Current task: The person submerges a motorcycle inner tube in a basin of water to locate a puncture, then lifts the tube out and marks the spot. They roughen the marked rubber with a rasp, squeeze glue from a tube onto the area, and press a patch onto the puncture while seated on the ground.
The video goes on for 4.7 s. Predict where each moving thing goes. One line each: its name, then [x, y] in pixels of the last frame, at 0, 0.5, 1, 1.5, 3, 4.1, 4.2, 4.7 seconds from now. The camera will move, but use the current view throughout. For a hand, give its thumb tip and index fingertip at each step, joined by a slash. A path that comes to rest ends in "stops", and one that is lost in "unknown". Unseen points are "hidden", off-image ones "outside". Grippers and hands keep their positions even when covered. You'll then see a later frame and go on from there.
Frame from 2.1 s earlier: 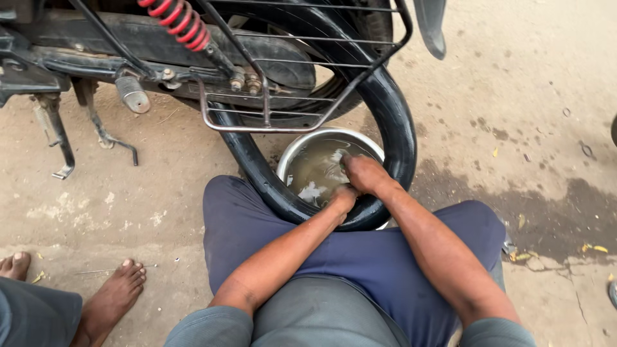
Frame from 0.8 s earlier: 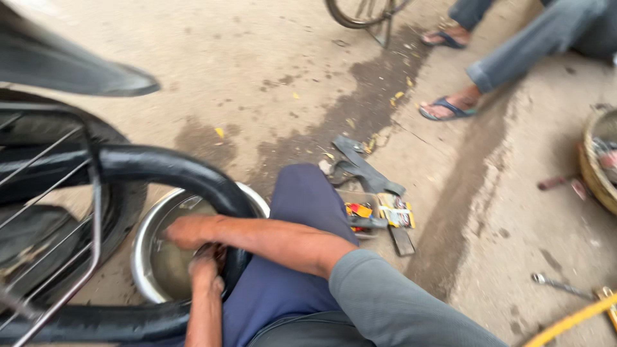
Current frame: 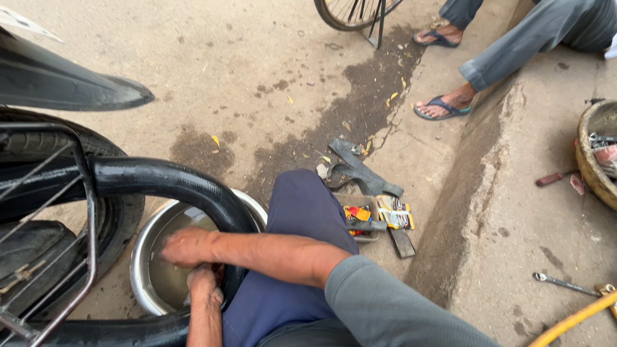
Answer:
black rubber inner tube: [202, 191] [199, 189] [208, 191] [213, 192] [213, 189] [233, 244] stops
left hand: [210, 250]/[213, 249] [212, 248]/[214, 242] [213, 245]/[216, 238] [215, 243]/[220, 238] [213, 233]/[222, 232] [195, 236]/[196, 233] [196, 238]/[196, 236] [196, 242]/[194, 242]
right hand: [169, 262]/[167, 259] [171, 265]/[166, 260] [176, 255]/[164, 254] [174, 255]/[169, 251] [164, 239]/[154, 236] [159, 213]/[155, 209] [159, 216]/[156, 212] [166, 228]/[166, 216]

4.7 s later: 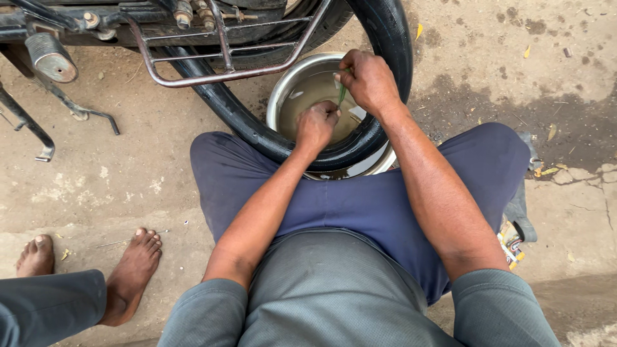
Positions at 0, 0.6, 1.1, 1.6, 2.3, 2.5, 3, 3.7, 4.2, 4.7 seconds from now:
black rubber inner tube: [366, 140] [385, 110] [369, 125] [368, 120] [366, 117] [356, 113] [275, 130] [310, 143] [290, 123] [305, 123]
green leaf: [343, 90] hidden hidden hidden hidden hidden hidden hidden [333, 113] hidden
thin yellow twig: [356, 118] hidden hidden hidden hidden [323, 165] hidden hidden hidden hidden
left hand: [341, 109]/[337, 108] [298, 107]/[292, 104] [371, 111]/[354, 81] [336, 59]/[324, 58] [245, 85]/[244, 80] [189, 81]/[198, 75] [167, 123]/[156, 106] [287, 204]/[285, 154] [259, 197]/[261, 160] unknown
right hand: [337, 76]/[345, 65] [372, 38]/[408, 5] [348, 79]/[374, 59] [339, 96]/[359, 80] [373, 106]/[370, 96] [379, 99]/[357, 82] [275, 182]/[262, 164] [474, 122]/[479, 105] [412, 170]/[411, 172] [416, 156]/[416, 159]

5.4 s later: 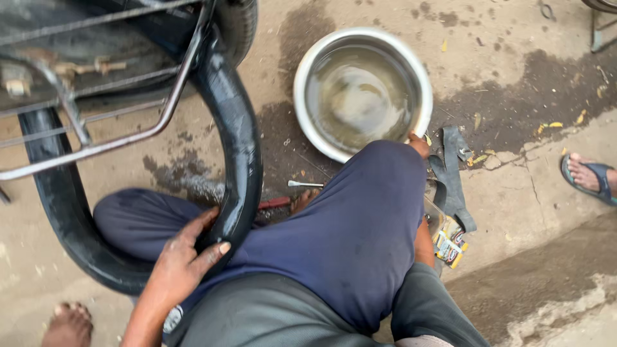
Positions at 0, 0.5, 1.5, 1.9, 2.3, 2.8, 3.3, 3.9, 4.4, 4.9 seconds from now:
black rubber inner tube: [243, 169] [244, 180] [263, 180] [254, 175] [267, 120] [257, 121] [261, 93] [238, 93] [236, 106] [255, 131]
round metal basin: [363, 96] [397, 72] [398, 77] stops
thin yellow twig: hidden hidden [221, 219] [222, 202] [223, 184] [223, 160] hidden hidden hidden hidden
left hand: [227, 244]/[213, 209] [234, 242]/[211, 202] [133, 134]/[133, 123] [90, 108]/[95, 102] [85, 83]/[83, 87] [129, 94]/[103, 79] [88, 75]/[59, 70] [101, 95]/[93, 92] [36, 90]/[34, 97] [60, 96]/[22, 107]
right hand: [401, 126]/[403, 129] [415, 113]/[419, 119] [219, 68]/[237, 16] [200, 14]/outside outside [220, 24]/outside outside [220, 5]/outside [250, 35]/[255, 27] [243, 64]/[254, 27]

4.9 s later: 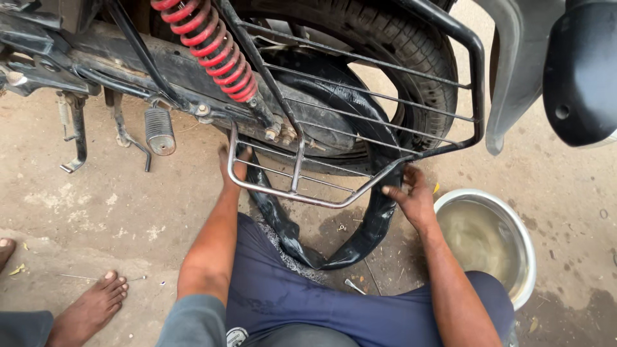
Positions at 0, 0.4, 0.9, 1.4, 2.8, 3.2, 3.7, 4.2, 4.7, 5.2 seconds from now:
black rubber inner tube: [366, 236] [364, 229] [359, 230] [360, 237] [334, 218] [342, 225] [334, 222] [303, 205] [292, 210] [294, 217]
left hand: [255, 142]/[225, 134] [232, 132]/[222, 140] [238, 127]/[200, 123] [225, 138]/[212, 155] [209, 167]/[186, 172] [235, 129]/[196, 118] [208, 129]/[189, 137] [183, 159]/[162, 167] [178, 185]/[160, 193] [171, 142]/[161, 141]
right hand: [385, 187]/[405, 169] [399, 165]/[405, 157] [391, 190]/[404, 175] [412, 160]/[417, 158] [375, 190]/[382, 184] [406, 160]/[405, 155] [394, 167]/[404, 165] [376, 162]/[385, 156] [366, 160]/[374, 167] [399, 143]/[403, 140]

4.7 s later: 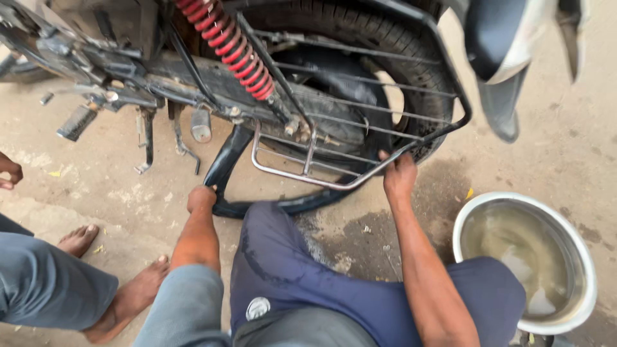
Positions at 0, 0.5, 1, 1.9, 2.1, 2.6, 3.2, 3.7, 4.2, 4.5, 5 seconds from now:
black rubber inner tube: [313, 201] [312, 203] [313, 251] [305, 235] [309, 232] [300, 255] [298, 215] [314, 221] [293, 224] [309, 248] [304, 246]
thin yellow twig: hidden hidden hidden hidden hidden hidden [298, 249] hidden hidden hidden [325, 253]
left hand: [218, 179]/[204, 187] [211, 137]/[204, 138] [242, 175]/[218, 149] [219, 171]/[216, 170] [227, 178]/[219, 178] [200, 181]/[219, 188] [212, 177]/[245, 172] [265, 201]/[299, 205] [307, 258]/[322, 231] [319, 266]/[325, 244] [302, 273]/[304, 237]
right hand: [381, 152]/[390, 160] [408, 131]/[412, 129] [405, 154]/[409, 158] [380, 138]/[386, 137] [383, 139]/[388, 138] [383, 153]/[392, 147] [328, 220]/[326, 223] [340, 237]/[328, 239] [344, 224]/[340, 232] [258, 219]/[277, 183] [316, 201]/[313, 211]

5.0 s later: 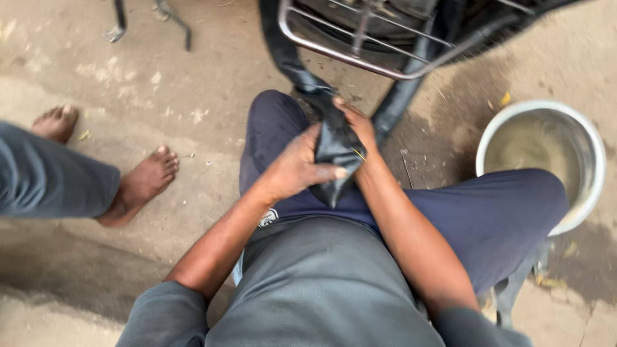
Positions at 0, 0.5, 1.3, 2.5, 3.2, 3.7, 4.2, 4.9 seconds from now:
black rubber inner tube: [335, 145] [361, 126] [369, 113] [375, 126] [372, 119] [383, 123] [378, 122] [378, 118]
thin yellow twig: [359, 153] [362, 142] [375, 140] hidden [398, 132] [473, 116] hidden hidden
left hand: [346, 175]/[345, 135] [356, 138]/[366, 132] [365, 128]/[376, 128] [367, 131]/[376, 134] [376, 156]/[379, 132] [372, 137]/[381, 136] [369, 138]/[373, 136] [363, 126]/[374, 120]
right hand: [346, 93]/[340, 105] [395, 148]/[392, 150] [379, 144]/[388, 139] [394, 134]/[391, 142] [390, 137]/[394, 128] [479, 111]/[470, 118] outside/[486, 15] [405, 114]/[398, 133]

